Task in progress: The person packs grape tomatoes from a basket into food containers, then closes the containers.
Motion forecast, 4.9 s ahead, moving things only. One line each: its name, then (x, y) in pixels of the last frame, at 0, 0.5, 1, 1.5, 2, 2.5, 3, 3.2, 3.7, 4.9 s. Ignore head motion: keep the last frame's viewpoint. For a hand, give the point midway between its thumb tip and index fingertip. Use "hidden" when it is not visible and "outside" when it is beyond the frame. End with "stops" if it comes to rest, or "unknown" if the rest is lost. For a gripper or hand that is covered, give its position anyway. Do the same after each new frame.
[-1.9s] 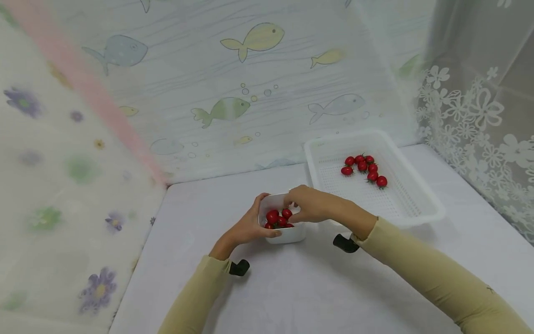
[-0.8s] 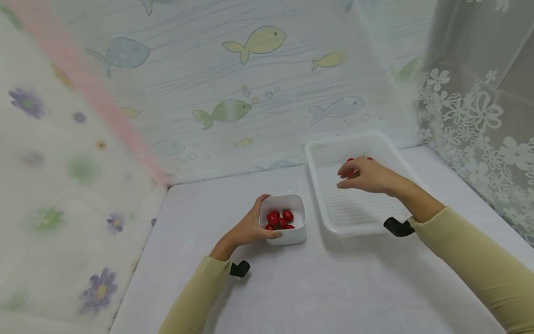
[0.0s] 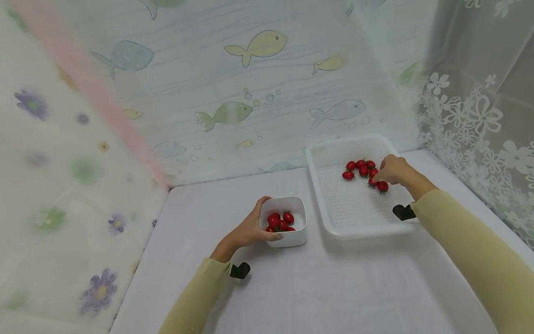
red grape tomato: (383, 186) (380, 187) (375, 188) (373, 181) (367, 176) (359, 179) (346, 187) (340, 192) (318, 200) hidden
right hand: (376, 176) (374, 178) (369, 184) (367, 179) (362, 171) (354, 176) (341, 188) (336, 192) (315, 199) (276, 212)

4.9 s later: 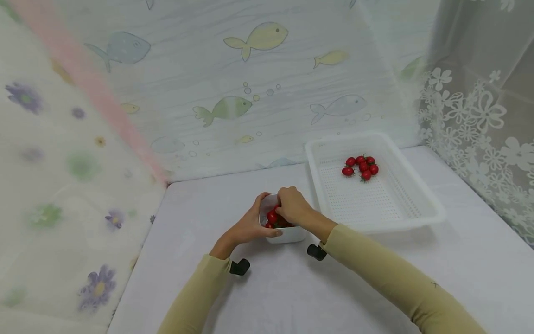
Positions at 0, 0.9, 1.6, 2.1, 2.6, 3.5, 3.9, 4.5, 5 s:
right hand: (276, 209) (282, 207) (319, 188) (338, 167) (344, 168) (344, 173) (341, 171) (340, 171) (337, 169)

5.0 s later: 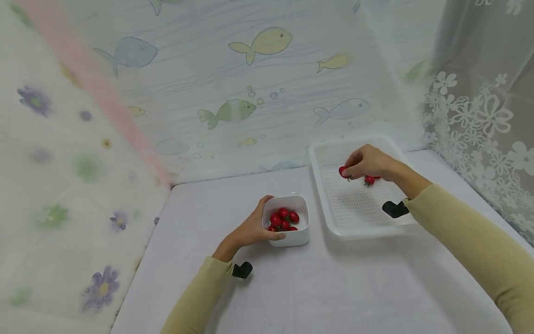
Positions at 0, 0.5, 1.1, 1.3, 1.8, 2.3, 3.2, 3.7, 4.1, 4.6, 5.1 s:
red grape tomato: (344, 171) (343, 175) (338, 184) (336, 186) (327, 194) (306, 208) (302, 219) (300, 225) stops
right hand: (341, 172) (340, 177) (335, 186) (333, 188) (325, 195) (304, 210) (277, 219) (296, 210) (312, 206) (339, 186) (357, 174)

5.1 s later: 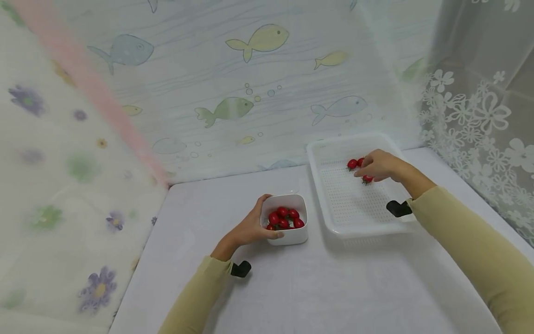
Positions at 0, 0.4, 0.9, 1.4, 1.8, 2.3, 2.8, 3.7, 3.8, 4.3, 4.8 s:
red grape tomato: (367, 178) (367, 178) (367, 178) (367, 178) (367, 178) (362, 175) (357, 172) (351, 173) (350, 173) (340, 183) (320, 199)
right hand: (355, 173) (369, 169) (370, 172) (367, 174) (368, 174) (363, 171) (353, 173) (348, 172) (347, 173) (336, 186) (317, 201)

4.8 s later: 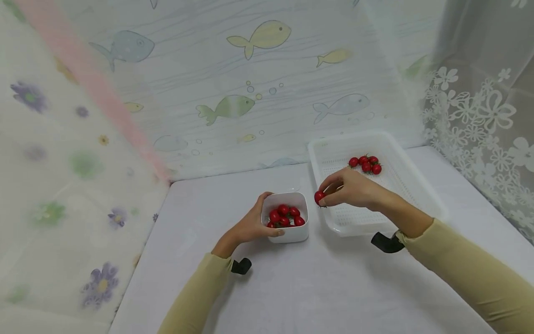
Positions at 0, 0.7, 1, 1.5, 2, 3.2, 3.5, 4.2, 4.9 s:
red grape tomato: (320, 198) (294, 213) (288, 217) stops
right hand: (317, 200) (288, 216) (285, 218) (277, 215) (291, 213) (344, 174) (354, 168) (362, 167) (357, 170)

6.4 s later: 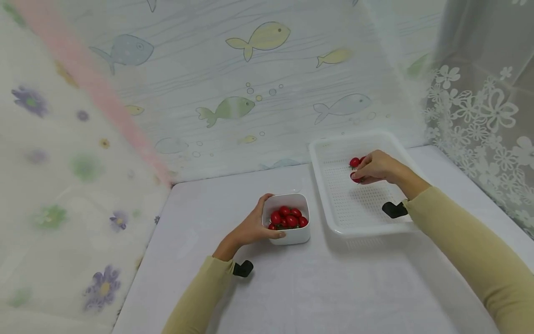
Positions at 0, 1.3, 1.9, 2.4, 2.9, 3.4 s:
red grape tomato: (356, 177) (342, 183) (327, 196) (306, 201) (286, 209) (283, 211)
right hand: (352, 176) (339, 185) (325, 197) (303, 204) (284, 209) (284, 211)

